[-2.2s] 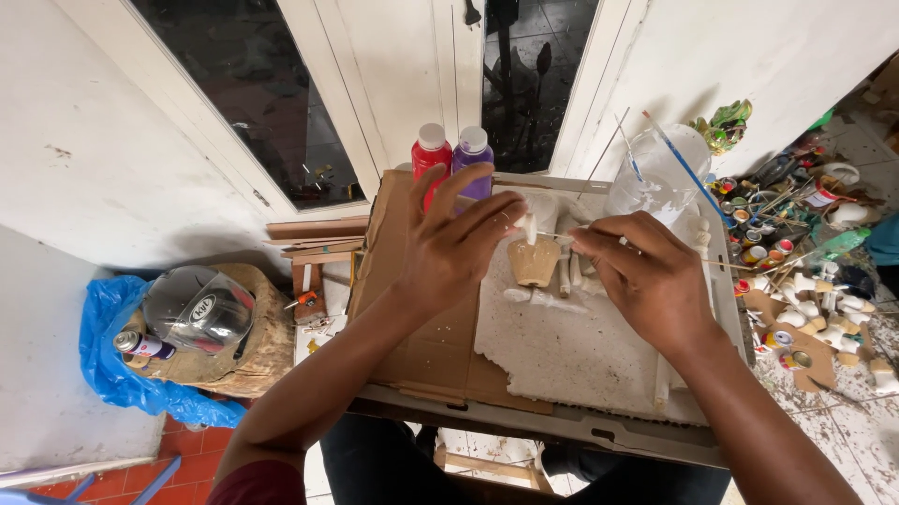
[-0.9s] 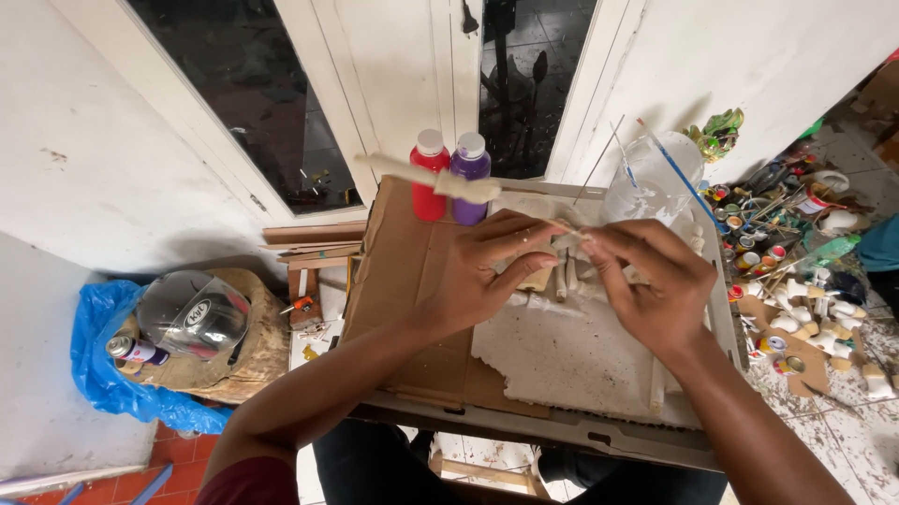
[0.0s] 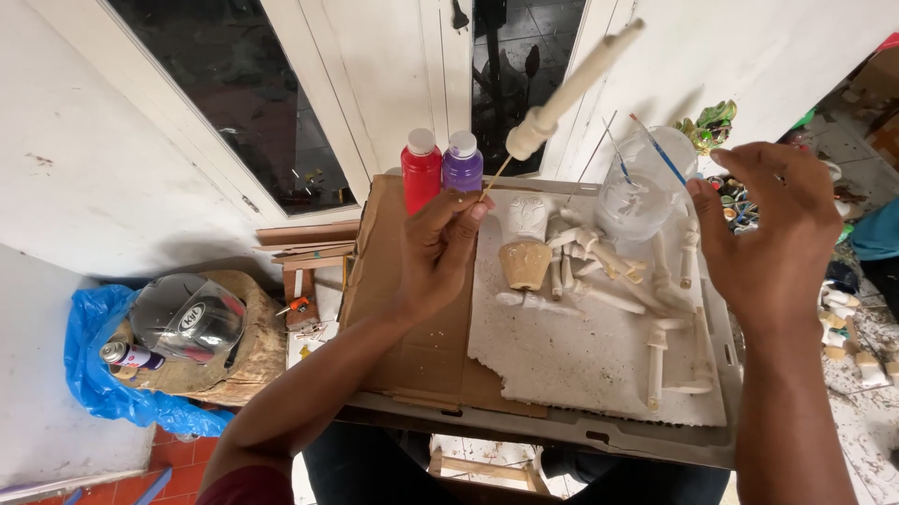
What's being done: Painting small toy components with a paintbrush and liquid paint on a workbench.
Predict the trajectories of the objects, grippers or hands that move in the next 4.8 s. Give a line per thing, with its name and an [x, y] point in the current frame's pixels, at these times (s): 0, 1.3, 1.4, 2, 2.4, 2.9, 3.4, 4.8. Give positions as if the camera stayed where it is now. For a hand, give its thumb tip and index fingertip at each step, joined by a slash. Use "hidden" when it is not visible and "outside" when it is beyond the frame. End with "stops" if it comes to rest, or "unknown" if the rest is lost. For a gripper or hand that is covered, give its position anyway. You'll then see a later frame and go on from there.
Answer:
bent wooden toy arm on a thin skewer: [538, 125] [569, 138] [571, 140] [575, 146] [574, 148] [577, 159] [579, 163] [583, 167]
long blue paintbrush: [674, 168] [726, 155] [733, 159] [704, 169] [704, 168] [768, 171] [693, 228] [660, 227]
left hand: [478, 210]/[491, 205] [499, 225]/[511, 227] [500, 225]/[510, 227] [506, 229]/[518, 220] [507, 232]/[515, 224] stops
right hand: [699, 177]/[717, 156] [733, 155]/[744, 152] [740, 153]/[750, 156] [703, 162]/[704, 173] [715, 162]/[709, 170] [794, 165]/[737, 178] [704, 227]/[677, 216] [658, 227]/[632, 218]

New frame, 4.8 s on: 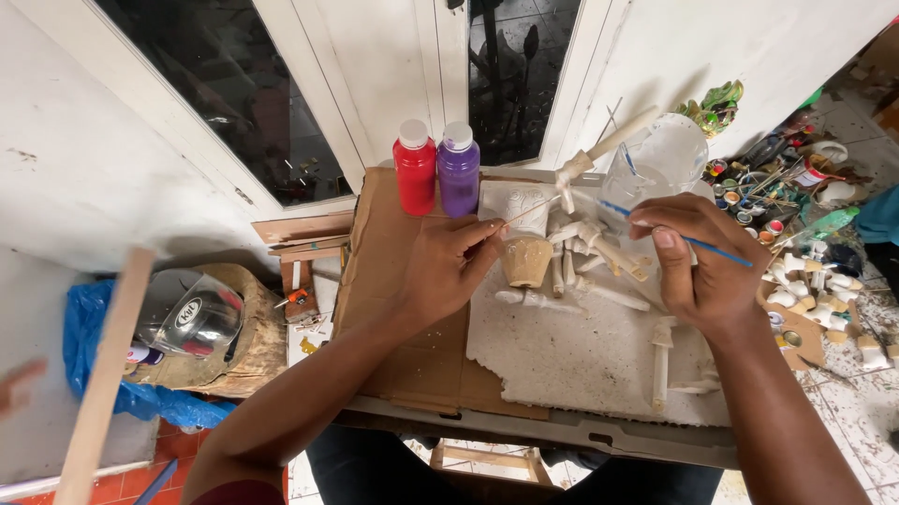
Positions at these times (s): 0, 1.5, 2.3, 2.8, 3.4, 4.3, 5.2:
bent wooden toy arm on a thin skewer: [582, 161] [581, 158] [589, 168] [583, 161] [582, 163] [601, 192] [607, 204]
long blue paintbrush: [666, 230] [673, 243] [683, 235] [716, 164] [704, 173] [725, 258] [700, 252]
right hand: [663, 227]/[635, 217] [670, 238]/[644, 233] [680, 227]/[653, 220] [712, 156]/[710, 166] [708, 166]/[702, 174] [736, 263]/[702, 241] [698, 252]/[665, 232]

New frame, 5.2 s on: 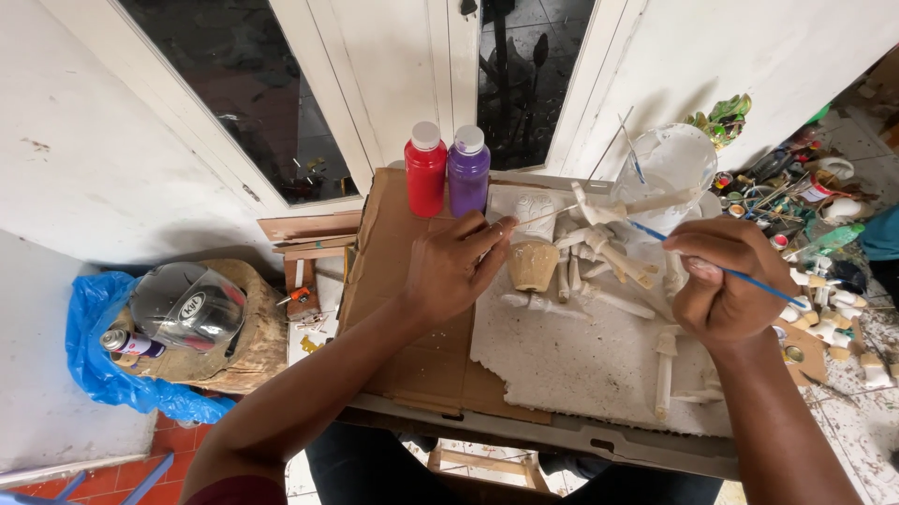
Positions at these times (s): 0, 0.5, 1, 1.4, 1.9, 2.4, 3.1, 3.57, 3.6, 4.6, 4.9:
bent wooden toy arm on a thin skewer: [617, 210] [616, 210] [618, 210] [618, 211] [616, 208] [618, 211] [616, 205] [618, 205] [618, 205] [613, 195] [595, 166]
long blue paintbrush: [709, 261] [699, 256] [703, 261] [703, 258] [685, 266] [682, 256] [687, 255] [703, 263] [701, 256] [747, 262] [759, 179]
left hand: [500, 239]/[514, 220] [500, 239]/[514, 220] [502, 238]/[514, 221] [501, 238]/[513, 220] [501, 237]/[513, 218] [503, 238]/[516, 221] [503, 239]/[518, 223] [504, 238]/[518, 221] [504, 238]/[518, 220] [497, 230]/[507, 218] [491, 217]/[500, 199]
right hand: [707, 260]/[674, 239] [699, 257]/[666, 238] [708, 261]/[676, 246] [708, 257]/[675, 244] [688, 265]/[653, 249] [691, 263]/[656, 239] [698, 262]/[660, 241] [704, 262]/[669, 241] [706, 261]/[671, 238] [760, 265]/[705, 248] [768, 166]/[745, 177]

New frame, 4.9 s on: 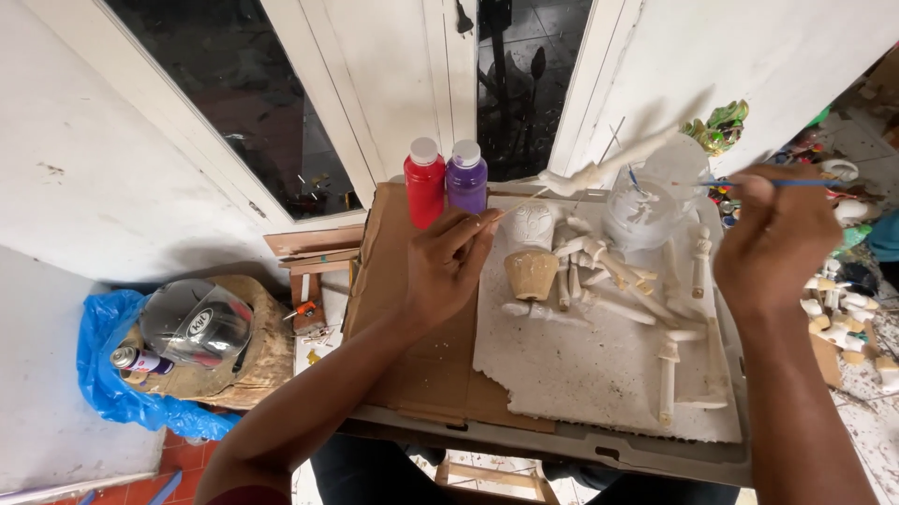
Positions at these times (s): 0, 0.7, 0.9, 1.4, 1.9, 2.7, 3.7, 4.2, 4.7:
long blue paintbrush: [751, 184] [714, 186] [758, 194] [692, 251] [687, 254] [683, 254] [677, 248] [682, 241] [667, 238]
left hand: [490, 227]/[498, 210] [500, 232]/[510, 219] [502, 232]/[512, 218] [506, 235]/[518, 222] [508, 236]/[521, 225] [508, 239]/[520, 227] [507, 236]/[516, 223] stops
right hand: [759, 172]/[738, 183] [712, 180]/[701, 187] [762, 191]/[732, 197] [697, 256]/[669, 234] [691, 256]/[663, 242] [685, 261]/[657, 237] [676, 247]/[649, 230] [689, 245]/[657, 226] [670, 244]/[646, 228]

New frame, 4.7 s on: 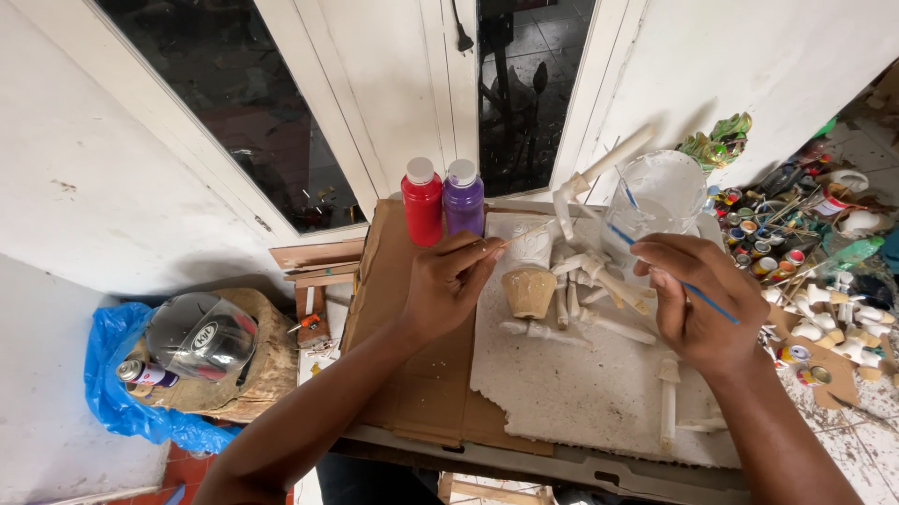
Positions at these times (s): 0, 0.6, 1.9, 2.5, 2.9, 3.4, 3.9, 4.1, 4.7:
bent wooden toy arm on a thin skewer: [579, 182] [575, 180] [576, 180] [573, 182] [565, 177] [570, 184] [584, 209] stops
long blue paintbrush: [659, 260] [680, 255] [686, 224] [676, 230] [662, 233] [646, 242] [651, 263] [641, 266] [645, 273]
right hand: [662, 266]/[637, 249] [695, 251]/[658, 249] [699, 227]/[669, 221] [692, 237]/[661, 226] [673, 240]/[647, 223] [659, 248]/[633, 235] [656, 269]/[635, 250] [649, 271]/[623, 257] [646, 276]/[626, 265]

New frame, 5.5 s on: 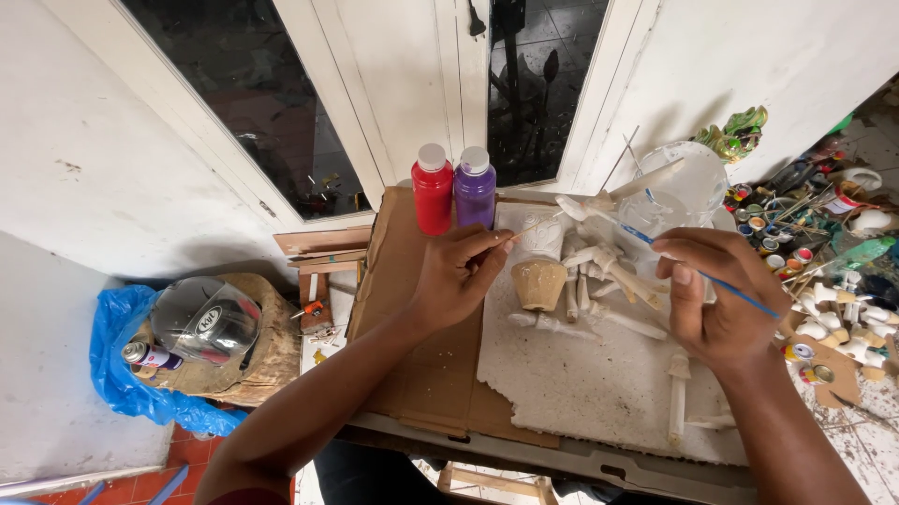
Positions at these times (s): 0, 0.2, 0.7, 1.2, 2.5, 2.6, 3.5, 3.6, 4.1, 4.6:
bent wooden toy arm on a thin skewer: [603, 201] [598, 196] [596, 194] [589, 181] [582, 164] [582, 164] [591, 176] stops
long blue paintbrush: [680, 261] [679, 262] [671, 258] [741, 246] [730, 200] [735, 202] [706, 257] [686, 260] [675, 255] [685, 244]
right hand: [685, 261]/[659, 245] [682, 263]/[657, 252] [672, 263]/[650, 243] [754, 245]/[726, 236] [736, 195]/[724, 199] [739, 196]/[733, 203] [717, 265]/[694, 249] [693, 268]/[675, 249] [674, 262]/[665, 245] [687, 251]/[673, 235]

